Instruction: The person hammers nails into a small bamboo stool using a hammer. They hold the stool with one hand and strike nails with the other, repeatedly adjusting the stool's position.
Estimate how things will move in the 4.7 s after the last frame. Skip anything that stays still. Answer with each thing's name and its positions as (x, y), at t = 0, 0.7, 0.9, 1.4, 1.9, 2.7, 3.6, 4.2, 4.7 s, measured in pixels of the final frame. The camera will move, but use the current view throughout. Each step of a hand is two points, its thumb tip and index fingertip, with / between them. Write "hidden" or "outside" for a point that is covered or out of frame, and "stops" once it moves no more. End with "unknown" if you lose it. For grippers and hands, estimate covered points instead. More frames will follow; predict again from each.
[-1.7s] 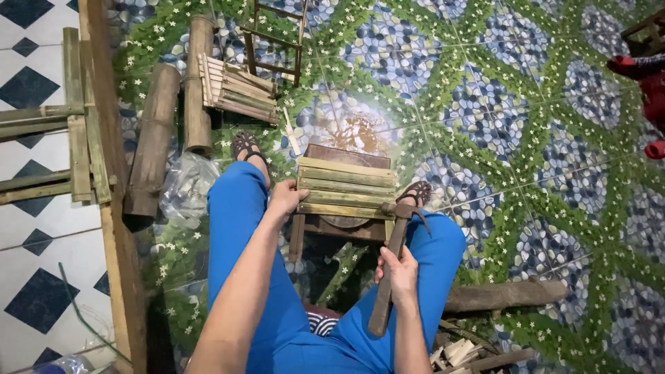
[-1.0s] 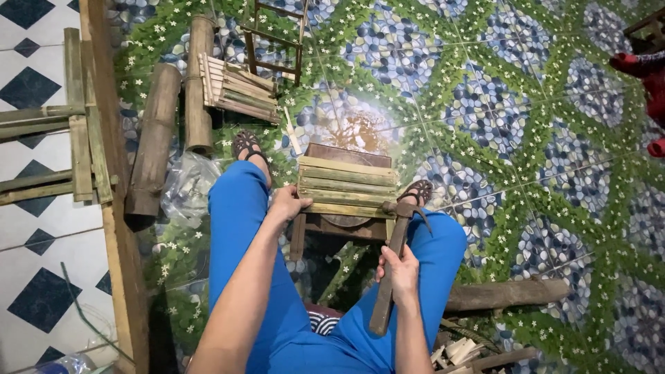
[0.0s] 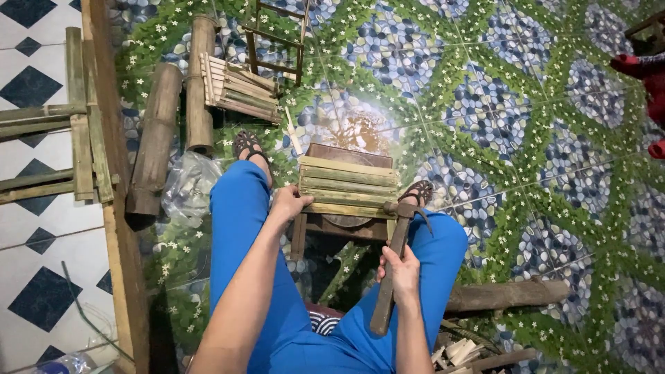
claw hammer with wooden handle: (393, 256) (352, 240) (334, 237) (334, 228) (327, 220) (326, 199) (331, 245) (406, 226) (399, 205)
left hand: (312, 201)/(305, 200) (299, 183)/(300, 186) (300, 183)/(300, 187) (286, 173)/(289, 182) (294, 173)/(297, 179) (286, 158)/(296, 168) (299, 194)/(297, 195) (328, 184)/(315, 164) (367, 182)/(356, 158)
right hand: (384, 248)/(386, 244) (341, 240)/(345, 232) (320, 240)/(324, 228) (321, 228)/(327, 216) (316, 222)/(325, 207) (317, 196)/(323, 185) (317, 248)/(324, 234) (400, 220)/(402, 221) (388, 203)/(393, 197)

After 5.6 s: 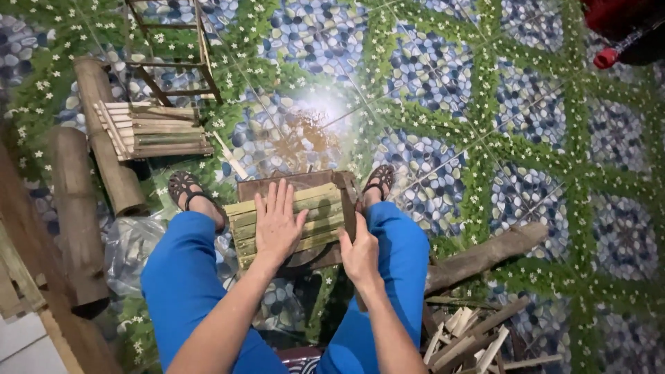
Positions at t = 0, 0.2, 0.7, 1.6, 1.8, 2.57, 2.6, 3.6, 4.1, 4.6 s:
claw hammer with wooden handle: (352, 226) (351, 229) (355, 237) (357, 239) (354, 247) (358, 254) (360, 254) (361, 270) (370, 275) (366, 279)
right hand: (339, 229)/(351, 212) (338, 232)/(345, 217) (340, 239)/(347, 223) (343, 239)/(351, 221) (342, 249)/(347, 235) (345, 256)/(354, 240) (347, 255)/(357, 239) (351, 270)/(358, 257) (359, 276)/(363, 263) (356, 277)/(357, 272)

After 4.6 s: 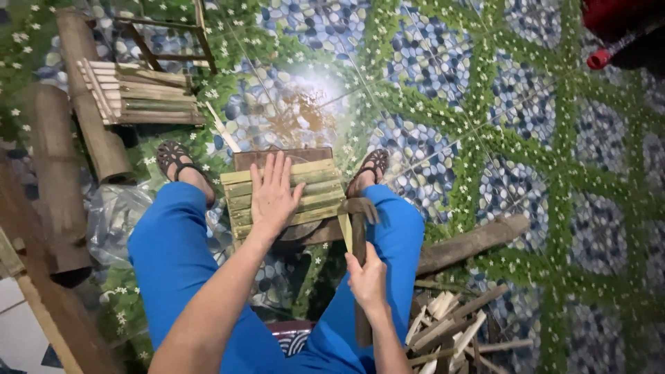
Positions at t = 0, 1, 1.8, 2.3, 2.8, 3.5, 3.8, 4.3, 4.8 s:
left hand: (304, 184)/(289, 156) (226, 176)/(237, 183) (231, 171)/(234, 177) (237, 173)/(240, 184) (230, 182)/(215, 201) (239, 183)/(225, 201) (236, 183)/(220, 201) (246, 192)/(244, 193) (249, 196)/(244, 190)

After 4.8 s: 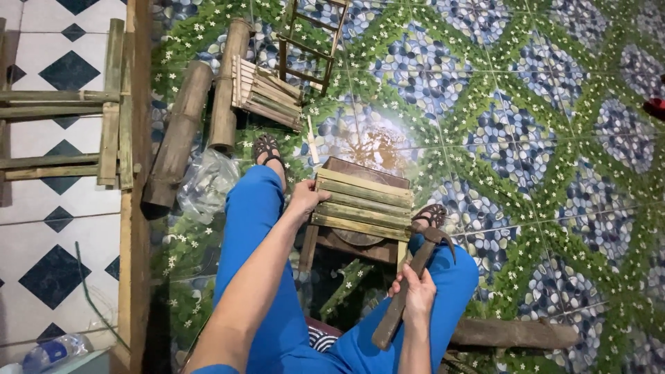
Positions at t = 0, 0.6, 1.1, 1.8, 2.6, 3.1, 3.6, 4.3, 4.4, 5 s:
claw hammer with wooden handle: (412, 276) (412, 276) (412, 277) (413, 276) (356, 248) (338, 234) (340, 226) (343, 249) (340, 251) (338, 259)
left hand: (330, 194)/(326, 189) (323, 189)/(315, 182) (324, 190)/(318, 191) (325, 191)/(307, 195) (320, 186)/(321, 189) (318, 191)/(320, 194) (318, 178)/(321, 182) (309, 188)/(310, 195) (309, 191)/(311, 198) (306, 198)/(309, 207)
right hand: (405, 266)/(406, 265) (406, 266)/(412, 261) (406, 267)/(410, 261) (406, 266)/(408, 264) (345, 246)/(349, 236) (329, 236)/(336, 223) (329, 226)/(336, 215) (332, 249)/(339, 235) (329, 252)/(337, 238) (326, 262)/(335, 247)

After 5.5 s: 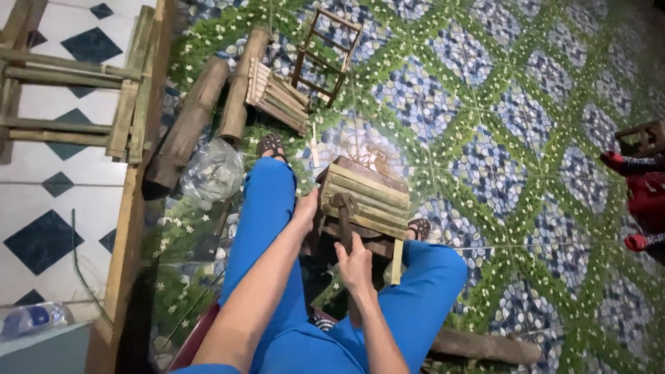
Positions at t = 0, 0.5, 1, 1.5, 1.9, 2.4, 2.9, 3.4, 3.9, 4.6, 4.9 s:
claw hammer with wooden handle: (347, 245) (345, 250) (420, 251) (415, 230) (412, 225) (411, 236) (416, 241) (408, 248) (409, 254) (411, 260) (417, 264)
left hand: (317, 187)/(313, 198) (319, 185)/(318, 196) (325, 198)/(311, 184) (389, 196)/(384, 172) stops
right hand: (336, 244)/(344, 233) (331, 251)/(338, 241) (417, 242)/(419, 245) (406, 223)/(413, 216) (406, 221)/(414, 217) (401, 233)/(408, 226) (408, 238)/(413, 231) (402, 245)/(405, 240) (403, 250)/(407, 246) (404, 257)/(408, 253) (409, 261)/(413, 256)

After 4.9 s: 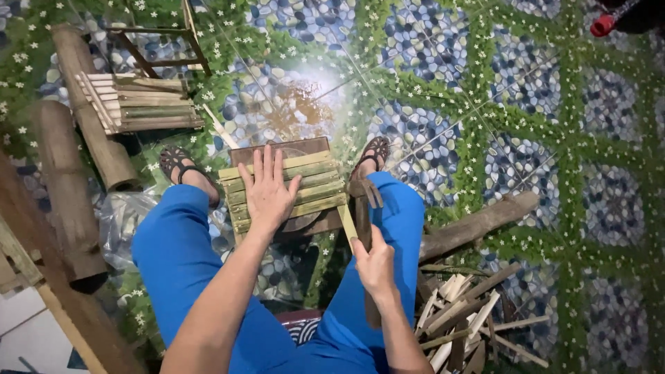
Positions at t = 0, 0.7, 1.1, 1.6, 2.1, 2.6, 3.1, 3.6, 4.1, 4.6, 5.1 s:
left hand: (301, 178)/(279, 154) (300, 178)/(278, 154) (228, 198)/(221, 196) (248, 203)/(244, 207) (251, 207)/(248, 210) (251, 208)/(246, 211) (251, 208)/(246, 210) (244, 204)/(244, 211) (241, 199)/(235, 201) stops

